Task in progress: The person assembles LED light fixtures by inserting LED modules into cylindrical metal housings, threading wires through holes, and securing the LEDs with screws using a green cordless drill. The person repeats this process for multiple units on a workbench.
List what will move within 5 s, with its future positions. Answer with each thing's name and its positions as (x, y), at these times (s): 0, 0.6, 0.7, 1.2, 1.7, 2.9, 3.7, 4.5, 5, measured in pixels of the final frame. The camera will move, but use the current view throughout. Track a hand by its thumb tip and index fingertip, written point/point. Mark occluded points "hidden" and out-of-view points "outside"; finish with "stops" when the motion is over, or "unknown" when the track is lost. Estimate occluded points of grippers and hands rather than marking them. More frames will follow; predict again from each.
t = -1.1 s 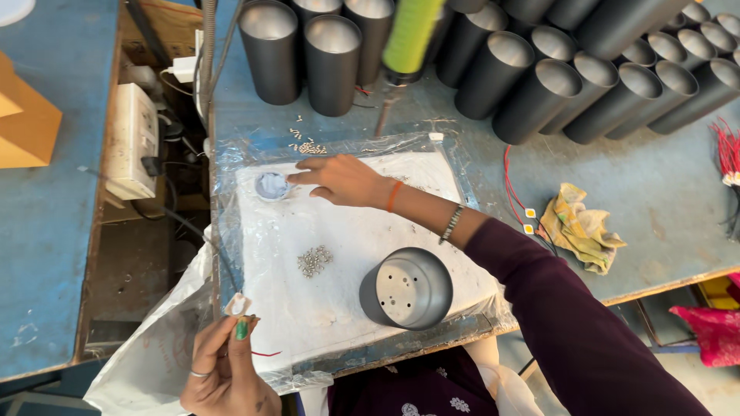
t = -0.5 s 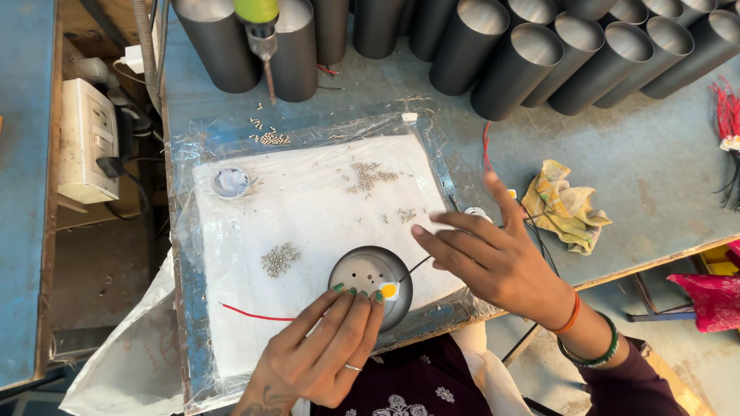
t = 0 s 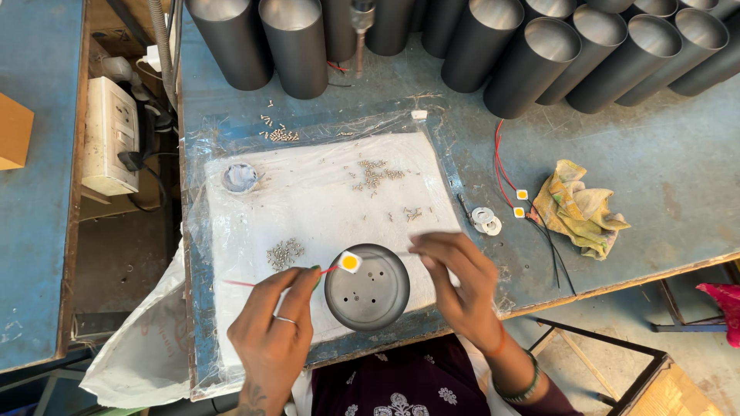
white and yellow LED module with red and black wires: (349, 262) (333, 271) (326, 271) (354, 229) (326, 233) (391, 298) (370, 252) (374, 254) (377, 248)
left hand: (311, 284)/(310, 271) (329, 309)/(327, 301) (329, 308)/(325, 301) (329, 238)/(329, 236) (327, 250)/(322, 240) (329, 315)/(322, 309) (335, 278)/(332, 266) (346, 283)/(347, 273) (349, 283)/(350, 276)
right hand: (424, 253)/(414, 245) (364, 214)/(358, 229) (358, 213)/(355, 229) (412, 262)/(398, 266) (392, 234)/(380, 241) (476, 265)/(479, 252) (412, 269)/(415, 260) (397, 279)/(396, 248) (401, 251)/(401, 242)

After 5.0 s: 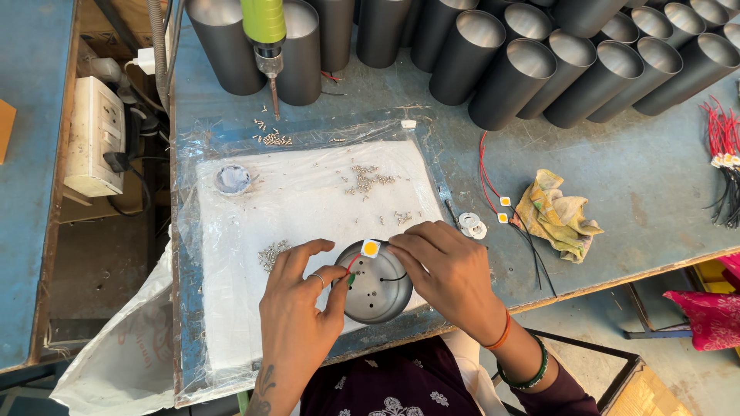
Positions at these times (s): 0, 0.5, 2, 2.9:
white and yellow LED module with red and black wires: (370, 248) (367, 262) stops
right hand: (394, 251)/(394, 242) (390, 264)/(388, 260) (384, 287)/(378, 245) (400, 267)/(397, 254)

